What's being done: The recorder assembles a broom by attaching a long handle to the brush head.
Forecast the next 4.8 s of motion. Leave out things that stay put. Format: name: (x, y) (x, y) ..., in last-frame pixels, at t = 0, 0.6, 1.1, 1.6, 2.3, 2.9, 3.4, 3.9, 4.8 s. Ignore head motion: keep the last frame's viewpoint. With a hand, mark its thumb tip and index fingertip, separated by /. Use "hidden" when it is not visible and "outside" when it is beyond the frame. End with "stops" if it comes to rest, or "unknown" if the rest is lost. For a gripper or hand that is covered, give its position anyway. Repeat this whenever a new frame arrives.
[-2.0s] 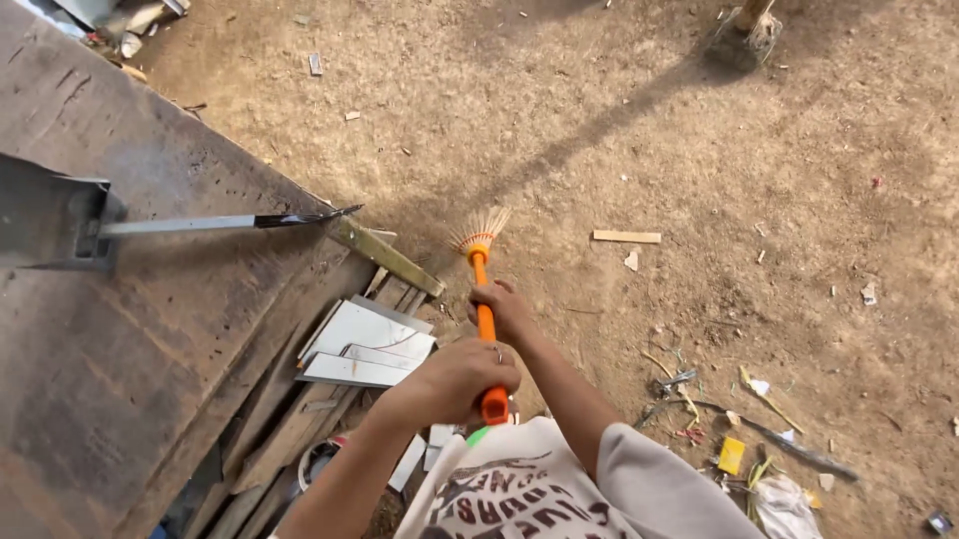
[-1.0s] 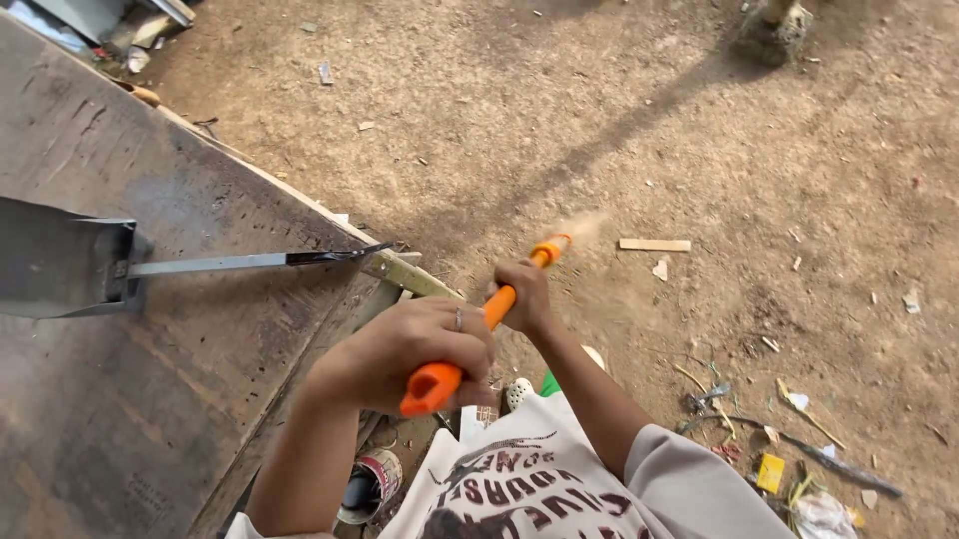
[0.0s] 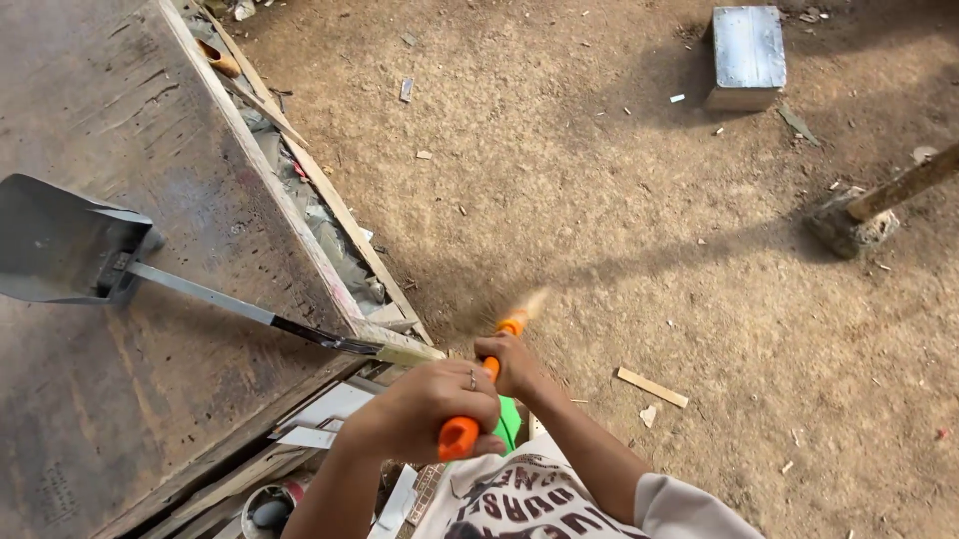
orange broom: (501, 347) (416, 190) (364, 131) (409, 13) outside outside outside outside outside
left hand: (501, 457)/(480, 432) (419, 252)/(411, 239) (393, 157)/(375, 145) (453, 23)/(434, 21) outside outside outside outside outside
right hand: (472, 367)/(487, 360) (403, 229)/(418, 222) (372, 188)/(373, 183) (406, 74)/(413, 71) outside outside outside outside outside

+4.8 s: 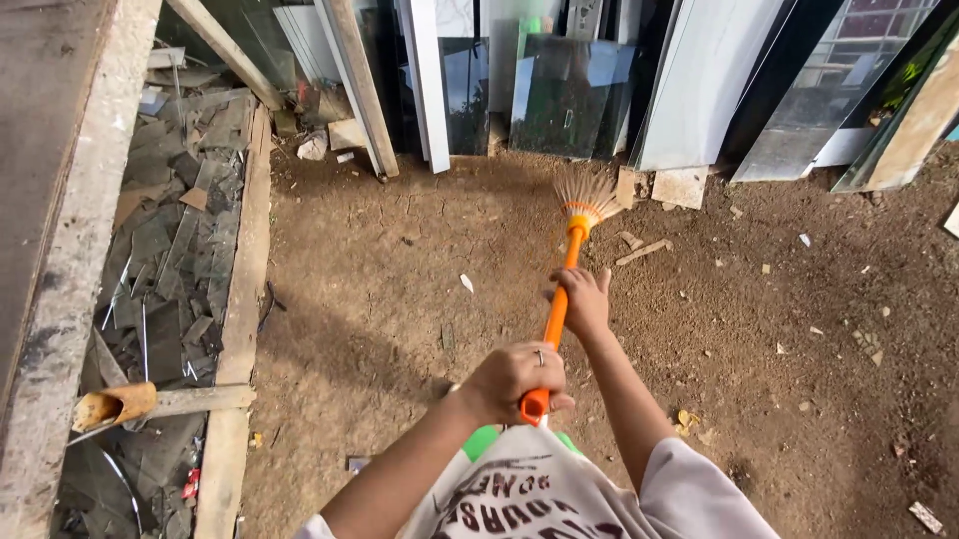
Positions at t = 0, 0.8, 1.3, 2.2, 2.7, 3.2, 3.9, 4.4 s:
orange broom: (568, 269) (467, 236) (403, 371) (342, 342) (276, 184) (235, 151) (202, 47) (231, 54)
left hand: (569, 403)/(550, 389) (502, 336)/(482, 328) (526, 402)/(489, 410) (397, 390)/(372, 414) (330, 179)/(310, 190) (250, 101)/(220, 114) outside outside
right hand: (542, 297)/(550, 286) (465, 271)/(466, 263) (415, 398)/(410, 386) (361, 356)/(361, 351) (299, 224)/(304, 222) (258, 201)/(262, 196) (246, 108)/(240, 103) (270, 114)/(269, 111)

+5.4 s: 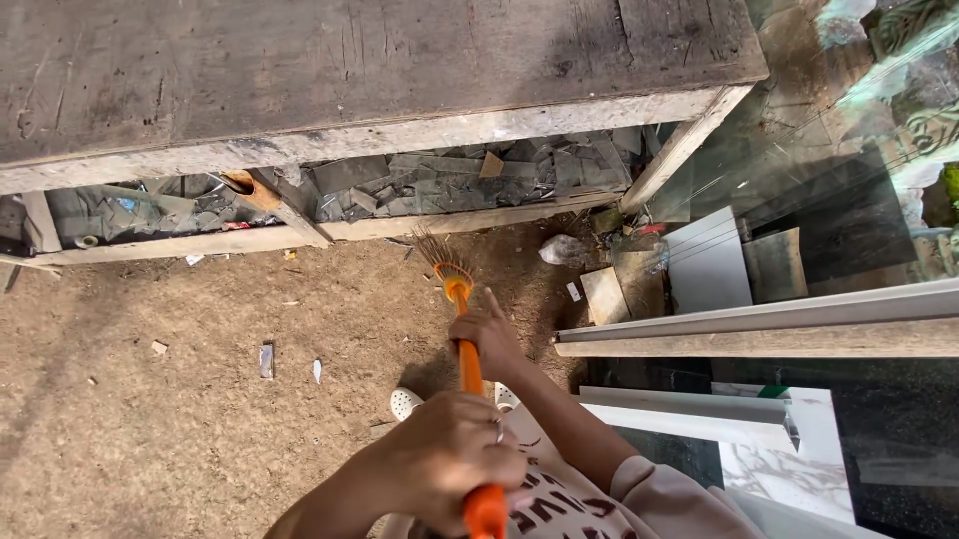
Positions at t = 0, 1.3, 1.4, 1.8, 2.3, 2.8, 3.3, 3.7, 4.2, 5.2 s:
orange broom: (468, 347) (499, 355) (466, 367) (445, 352) (273, 413) (184, 496) (87, 532) outside (108, 447) (34, 394)
crumpled clear plastic bag: (562, 250) (420, 267) (408, 267) (314, 301) (224, 358) (81, 433) outside (186, 436) stops
left hand: (522, 509)/(494, 482) (474, 479)/(490, 467) (453, 493)/(472, 476) (425, 451)/(397, 451) (260, 529)/(244, 520) outside outside outside outside outside
right hand: (452, 346)/(454, 345) (487, 348)/(491, 345) (455, 361)/(456, 357) (451, 342)/(457, 337) (289, 411)/(302, 396) (243, 461)/(254, 450) (143, 512)/(168, 492) (144, 533)/(171, 515) (174, 432)/(190, 414) (115, 389)/(120, 385)

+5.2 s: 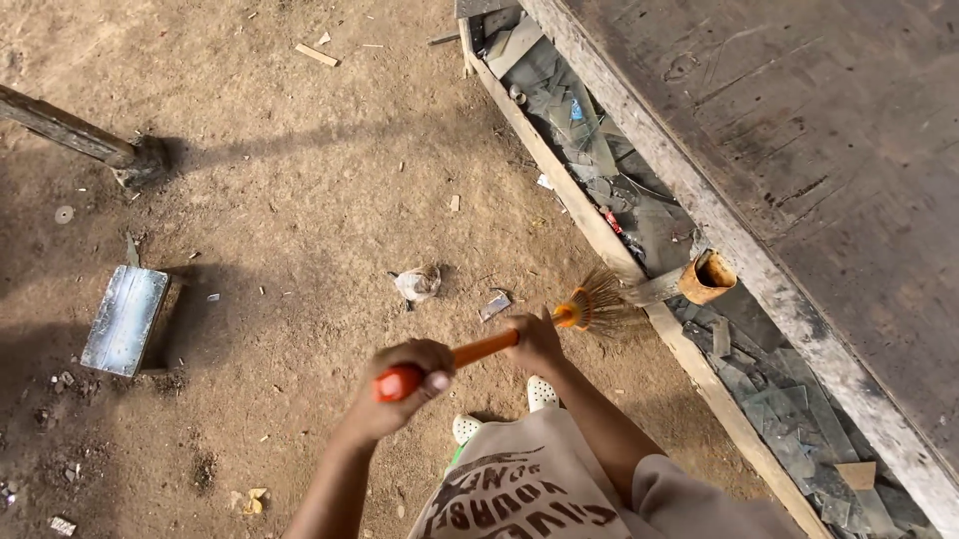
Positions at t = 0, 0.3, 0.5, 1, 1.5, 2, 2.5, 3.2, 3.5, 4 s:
orange broom: (502, 341) (436, 331) (419, 352) (441, 352) (470, 335) (467, 325) (447, 244) (335, 336) (279, 330) (234, 365)
crumpled clear plastic bag: (418, 283) (418, 283) (418, 283) (418, 283) (418, 283) (418, 283) (418, 283) (401, 268) (392, 259) (370, 230)
small rectangular glass shard: (494, 305) (483, 306) (463, 284) (446, 265) stops
bent dark twig: (405, 296) (405, 296) (405, 296) (405, 296) (405, 296) (405, 296) (405, 296) (377, 264) (363, 247) (340, 232)
small dark blue wrapper: hidden hidden hidden hidden hidden (468, 158) (497, 148) stops
left hand: (448, 380)/(439, 383) (406, 449)/(379, 429) (339, 449)/(309, 432) (343, 530)/(303, 484) (455, 523)/(405, 492) (454, 471)/(420, 445) (501, 289)/(491, 282) (335, 290)/(318, 293) (265, 332)/(252, 337) (201, 388)/(198, 387)
right hand: (500, 339)/(508, 343) (428, 319)/(439, 328) (424, 334)/(435, 343) (442, 314)/(456, 326) (463, 301)/(477, 309) (460, 301)/(470, 306) (432, 252)/(443, 247) (340, 364)/(337, 351) (291, 331)/(292, 320) (286, 365)/(301, 357)

